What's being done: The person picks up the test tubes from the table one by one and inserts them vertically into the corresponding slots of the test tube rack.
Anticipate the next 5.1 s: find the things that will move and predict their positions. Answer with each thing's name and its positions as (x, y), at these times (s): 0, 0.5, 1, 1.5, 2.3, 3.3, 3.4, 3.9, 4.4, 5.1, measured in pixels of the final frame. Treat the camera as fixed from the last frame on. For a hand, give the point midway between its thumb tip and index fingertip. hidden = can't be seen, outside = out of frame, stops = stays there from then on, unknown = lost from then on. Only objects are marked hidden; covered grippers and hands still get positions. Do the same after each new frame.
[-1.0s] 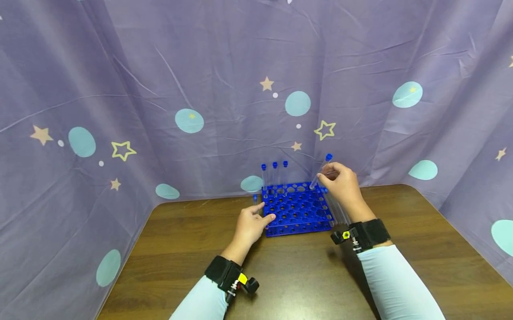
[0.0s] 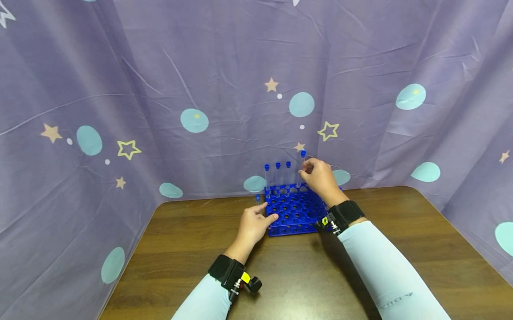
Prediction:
right hand: (295, 170) (293, 178) (294, 181) (299, 181) (331, 184) (339, 200) (342, 201) (346, 204) stops

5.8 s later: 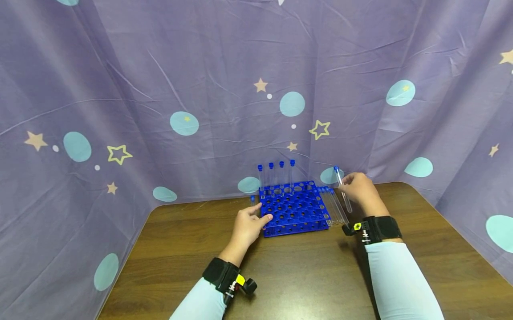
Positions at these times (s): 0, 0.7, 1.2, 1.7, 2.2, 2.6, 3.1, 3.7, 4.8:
clear test tube with blue cap: (343, 189) (332, 172) (316, 169) (304, 169) (302, 174) stops
right hand: (336, 187) (327, 169) (312, 166) (300, 166) (298, 174) (297, 177) (297, 179) (300, 180) (325, 189)

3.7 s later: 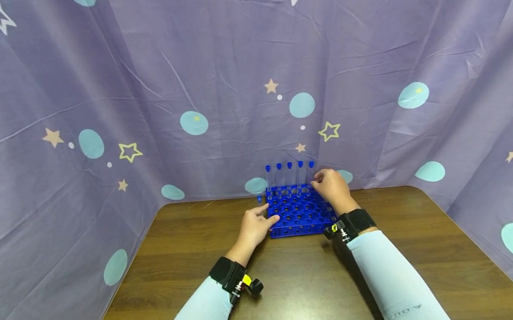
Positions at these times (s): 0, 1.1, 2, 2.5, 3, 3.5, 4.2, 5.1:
clear test tube with blue cap: (347, 209) (347, 209) (347, 209) (348, 209) (349, 210) (351, 209) (353, 204) (344, 183)
right hand: (307, 182) (333, 191) (339, 201) (339, 205) (342, 206) (344, 206) (344, 199) (340, 176)

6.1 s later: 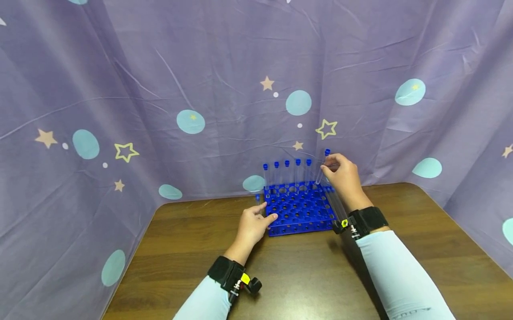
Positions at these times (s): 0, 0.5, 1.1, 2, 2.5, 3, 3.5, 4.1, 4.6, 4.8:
left hand: (266, 208) (266, 207) (266, 208) (266, 207) (266, 207) (266, 208) (258, 206) (252, 209) stops
right hand: (318, 163) (313, 168) (314, 173) (319, 188) (316, 196) stops

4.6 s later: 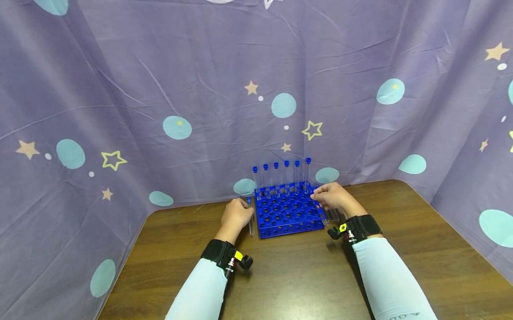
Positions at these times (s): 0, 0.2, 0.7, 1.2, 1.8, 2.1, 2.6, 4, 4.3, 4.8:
clear test tube with blue cap: (250, 217) (250, 217) (247, 218) (247, 219) (245, 219) (244, 214) (244, 204) (254, 181) (256, 186) (257, 190)
left hand: (244, 210) (244, 211) (240, 215) (242, 217) (241, 217) (239, 210) (240, 197) (248, 177) (250, 181) (251, 186)

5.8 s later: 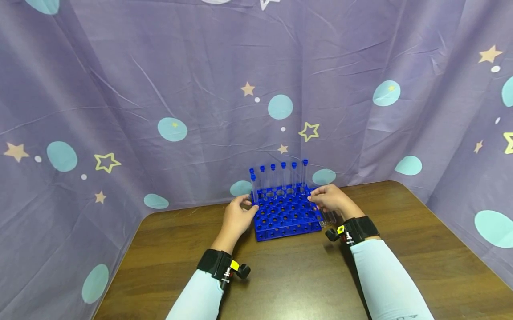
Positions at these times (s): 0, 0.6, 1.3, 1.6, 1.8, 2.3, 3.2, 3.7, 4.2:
left hand: (248, 201) (250, 215) stops
right hand: (302, 197) (302, 197) (306, 195) (319, 192) (325, 194) (324, 200) (324, 202) stops

